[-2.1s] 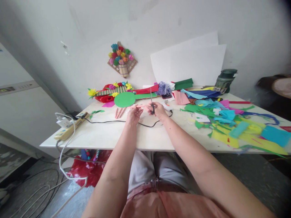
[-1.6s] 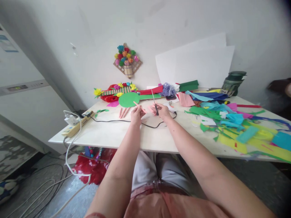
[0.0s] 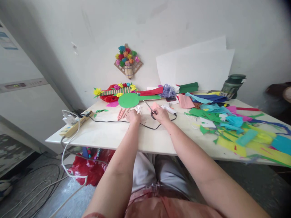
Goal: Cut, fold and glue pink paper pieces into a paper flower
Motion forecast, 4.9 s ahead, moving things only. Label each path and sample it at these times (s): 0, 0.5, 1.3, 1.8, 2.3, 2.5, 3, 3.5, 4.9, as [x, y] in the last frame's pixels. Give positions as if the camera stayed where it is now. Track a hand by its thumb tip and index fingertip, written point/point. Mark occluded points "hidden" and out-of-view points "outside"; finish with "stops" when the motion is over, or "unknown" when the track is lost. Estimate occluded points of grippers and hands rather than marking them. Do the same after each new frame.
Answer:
black-handled scissors: [151, 110] [150, 112] [150, 117] stops
pink crepe paper sheet: [155, 106] [155, 106] [155, 106] [155, 106] [155, 106] [155, 106] [155, 106] [155, 106] [144, 103]
white paper stick: hidden hidden [142, 108] [149, 111] [150, 109] [151, 109] [158, 109] [160, 102] hidden
right hand: [152, 114]/[153, 110] [152, 115]/[152, 114] [153, 111]/[152, 112] [151, 108]/[154, 111] [154, 105]/[156, 108] [153, 106]/[154, 108] [166, 98]/[163, 103] [160, 100]/[157, 103] [149, 113]/[147, 110]

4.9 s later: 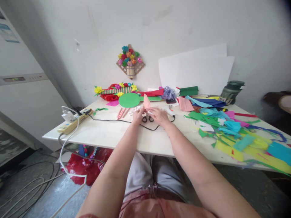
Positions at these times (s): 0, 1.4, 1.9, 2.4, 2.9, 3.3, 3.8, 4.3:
pink crepe paper sheet: [146, 103] [146, 105] [141, 108] [143, 106] [144, 108] [146, 106] [148, 112] [148, 115]
left hand: [144, 107]/[146, 112] [138, 106]/[142, 103] [134, 105]/[136, 101] [132, 105]/[136, 101] [133, 105]/[135, 101] [135, 104]/[136, 100] [139, 107]/[141, 105] [142, 108]/[141, 109]
right hand: [149, 114]/[147, 110] [156, 113]/[155, 107] [150, 119]/[149, 120] [154, 111]/[155, 111] [145, 123]/[145, 120] [142, 124]/[144, 116] [154, 109]/[156, 105] [153, 116]/[154, 115]

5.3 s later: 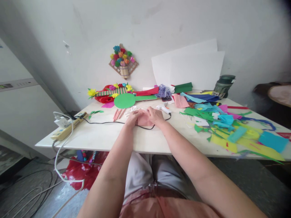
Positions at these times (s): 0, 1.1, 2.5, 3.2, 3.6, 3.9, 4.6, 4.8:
right hand: [146, 112]/[147, 111] [146, 114]/[146, 112] [150, 108]/[149, 104] [148, 108]/[151, 109] [149, 109]/[151, 110] [148, 110]/[151, 110] [150, 107]/[151, 102] [150, 107]/[150, 102]

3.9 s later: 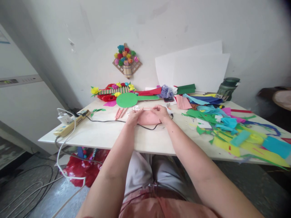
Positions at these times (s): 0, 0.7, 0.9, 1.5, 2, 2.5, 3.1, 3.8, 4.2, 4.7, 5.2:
right hand: [151, 110]/[153, 110] [153, 107]/[154, 102] [152, 107]/[153, 102] [153, 106]/[154, 109] [153, 107]/[155, 109] [152, 107]/[154, 108] stops

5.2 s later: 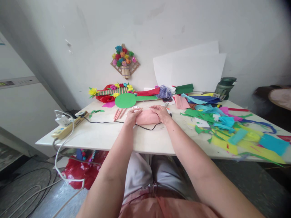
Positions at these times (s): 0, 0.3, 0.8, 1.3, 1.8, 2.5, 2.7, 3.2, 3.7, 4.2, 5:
left hand: [143, 110]/[142, 109] [143, 110]/[142, 109] [143, 111]/[142, 109] [143, 113]/[143, 110] [144, 113]/[143, 111] [143, 113]/[143, 110] [144, 113]/[143, 110] [144, 114]/[143, 111] [143, 114]/[143, 111] stops

